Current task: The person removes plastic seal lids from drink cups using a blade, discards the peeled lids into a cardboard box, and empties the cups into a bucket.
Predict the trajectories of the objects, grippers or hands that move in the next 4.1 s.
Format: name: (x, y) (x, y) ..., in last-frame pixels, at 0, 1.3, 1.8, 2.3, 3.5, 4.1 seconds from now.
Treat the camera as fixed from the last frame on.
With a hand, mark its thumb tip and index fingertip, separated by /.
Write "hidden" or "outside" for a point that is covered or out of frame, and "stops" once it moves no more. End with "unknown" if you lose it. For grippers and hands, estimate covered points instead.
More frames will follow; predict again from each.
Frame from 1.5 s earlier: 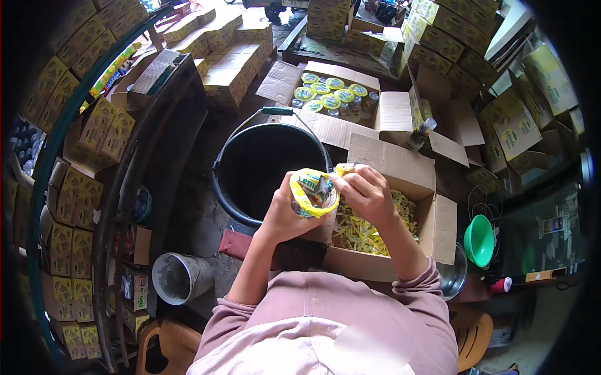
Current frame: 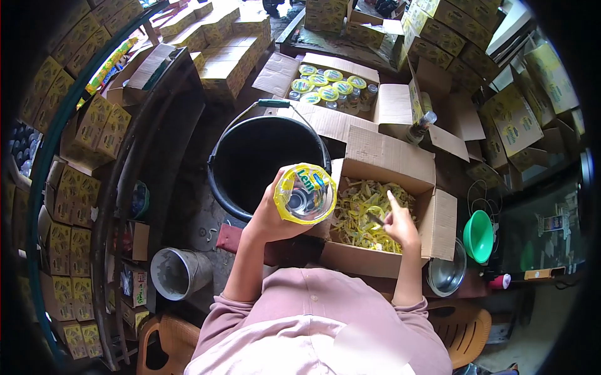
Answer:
clear plastic cup with yellow rim: (304, 195) (315, 204) (323, 208) (322, 202) (310, 209) (335, 214)
flat metal blade: (377, 220) (344, 184) (351, 182) (352, 181) (324, 187) (351, 187)
yellow and green printed seal lid: (309, 178) (319, 185) (329, 187) (328, 183) (332, 194) (360, 198)
left hand: (320, 218)/(308, 170) (327, 226)/(315, 174) (335, 232)/(326, 181) (334, 223)/(324, 176) (278, 204)/(324, 229) (310, 201)/(353, 227)
right hand: (387, 226)/(388, 194) (343, 202)/(339, 194) (347, 202)/(347, 195) (351, 200)/(349, 193) (337, 195)/(338, 189) (355, 182)/(361, 183)

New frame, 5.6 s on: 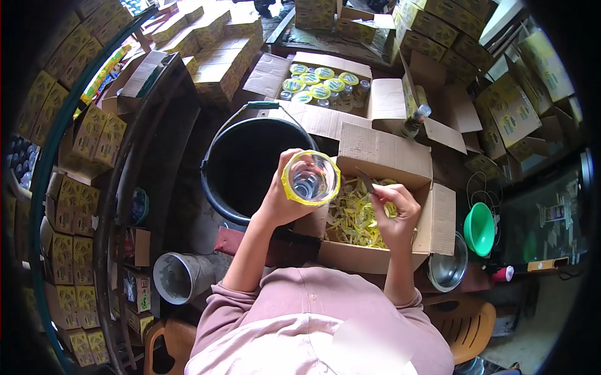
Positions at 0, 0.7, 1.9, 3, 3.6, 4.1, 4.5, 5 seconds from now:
clear plastic cup with yellow rim: (309, 179) (251, 176) (252, 185) (259, 187) (260, 189) (259, 194) (261, 199) (261, 200)
flat metal blade: (366, 182) (282, 176) (278, 171) (280, 165) (287, 171) (283, 174) (280, 175) (275, 174)
left hand: (326, 196)/(309, 153) (268, 195)/(240, 162) (274, 198)/(244, 169) (277, 207)/(255, 171) (283, 205)/(259, 170) (279, 208)/(259, 174) (278, 213)/(266, 181) (276, 221)/(268, 184)
right hand: (374, 196)/(374, 187) (284, 190)/(286, 179) (281, 185)/(281, 177) (286, 179)/(284, 171) (289, 184)/(290, 179) (287, 185)/(285, 179) (286, 184)/(282, 178) (283, 183)/(279, 177)

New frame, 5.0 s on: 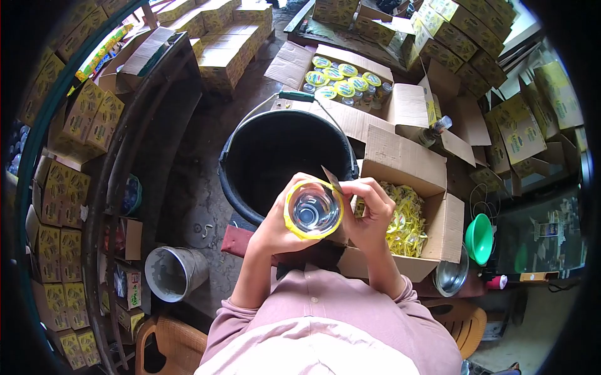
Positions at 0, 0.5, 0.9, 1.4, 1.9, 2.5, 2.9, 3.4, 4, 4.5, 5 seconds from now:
clear plastic cup with yellow rim: (313, 209) (308, 193) (315, 202) (324, 214) (320, 200) (321, 208) (321, 208) (350, 232) (377, 235) (399, 244) (406, 230)
flat metal blade: (333, 181) (342, 181) (345, 182) (347, 188) (352, 189) (351, 191) (353, 189) (384, 218) (409, 222) (425, 224) (437, 218)
left hand: (328, 234)/(323, 192) (333, 210)/(306, 172) (332, 221)/(321, 182) (343, 233)/(337, 196) (338, 224)/(319, 180) (330, 232)/(329, 190) (343, 231)/(325, 187) (363, 254)/(361, 216) (392, 252)/(386, 216) (406, 262)/(409, 231) (418, 251)/(412, 214)
right hand: (339, 192)/(340, 186) (343, 196)/(347, 191) (348, 197)/(351, 191) (351, 199)/(354, 194) (349, 203)/(357, 201) (352, 204)/(358, 200) (350, 206)/(357, 202) (383, 229)/(391, 227) (407, 235)/(415, 236) (424, 237)/(432, 235) (433, 231)/(441, 229)

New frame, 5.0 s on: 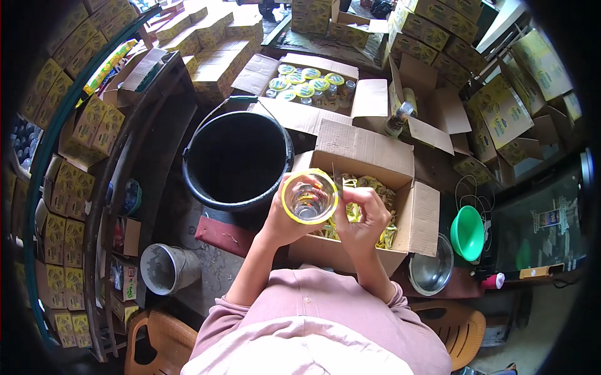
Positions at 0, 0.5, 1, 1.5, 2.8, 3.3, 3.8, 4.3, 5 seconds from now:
clear plastic cup with yellow rim: (309, 197) (316, 202) (316, 184) (322, 195) (321, 198) (325, 195) (325, 192) (324, 196) (318, 198)
flat metal blade: (338, 182) (339, 178) (347, 178) (349, 179) (349, 183) (356, 179) (355, 186) (356, 184) (377, 178)
left hand: (329, 221)/(313, 180) (326, 228)/(325, 188) (325, 211)/(309, 166) (333, 217)/(321, 176) (333, 220)/(324, 181) (338, 221)/(328, 176) (337, 216)/(330, 173) (332, 220)/(333, 178) (325, 224)/(330, 181)
right hand: (339, 197)/(343, 193) (341, 194)/(345, 188) (345, 191)/(351, 188) (348, 193)/(353, 189) (349, 197)/(354, 190) (352, 194)/(359, 189) (349, 201)/(357, 198) (351, 197)/(359, 194) (370, 190)/(377, 189)

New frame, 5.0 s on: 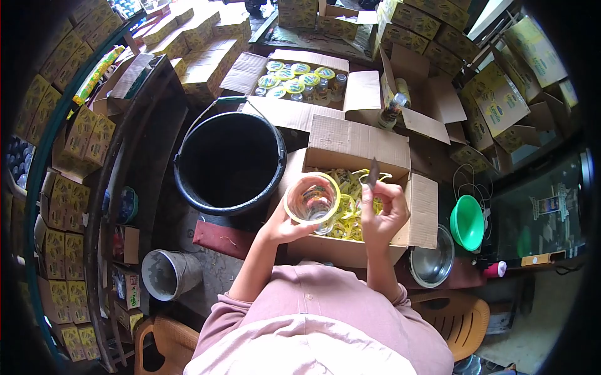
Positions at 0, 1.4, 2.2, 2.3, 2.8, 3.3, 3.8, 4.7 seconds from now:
clear plastic cup with yellow rim: (312, 200) (319, 200) (317, 209) (316, 210) (321, 217) (323, 225) (325, 233) (306, 213)
flat metal blade: (373, 175) (352, 193) (346, 191) (344, 192) (342, 197) (334, 206) (327, 213) (349, 194)
left hand: (320, 227)/(324, 181) (330, 224)/(314, 167) (324, 235)/(316, 178) (321, 238)/(316, 180) (319, 243)/(327, 193) (314, 252)/(333, 205) (309, 255)/(338, 216) (302, 244)/(312, 190)
right hand: (366, 188)/(373, 187) (351, 202)/(355, 195) (364, 192)/(357, 189) (362, 192)/(355, 192) (354, 202)/(350, 196) (345, 213)/(342, 204) (336, 216)/(335, 209) (354, 203)/(353, 190)

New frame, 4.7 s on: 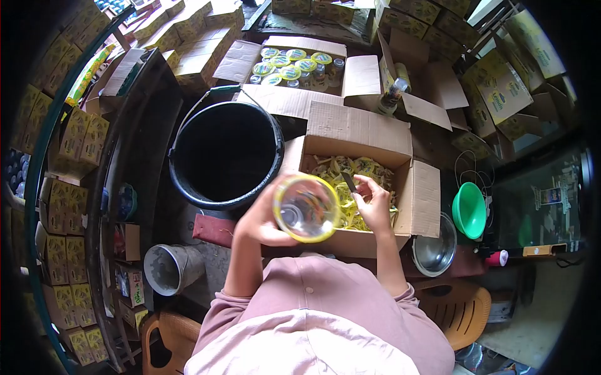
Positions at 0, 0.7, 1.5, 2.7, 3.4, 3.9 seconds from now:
clear plastic cup with yellow rim: (306, 208) (226, 207) (227, 159) (256, 167) (413, 79) (395, 90)
flat metal blade: (350, 184) (298, 214) stops
left hand: (302, 241)/(312, 183) (235, 233)/(220, 187) (200, 163)/(211, 147) (204, 176)/(185, 172) (209, 171)/(194, 170) (210, 172)/(197, 168)
right hand: (355, 193)/(354, 179) (299, 215)/(300, 203) (316, 205)/(321, 192) (264, 176)/(257, 155) (417, 72)/(427, 70) (384, 97)/(396, 93)

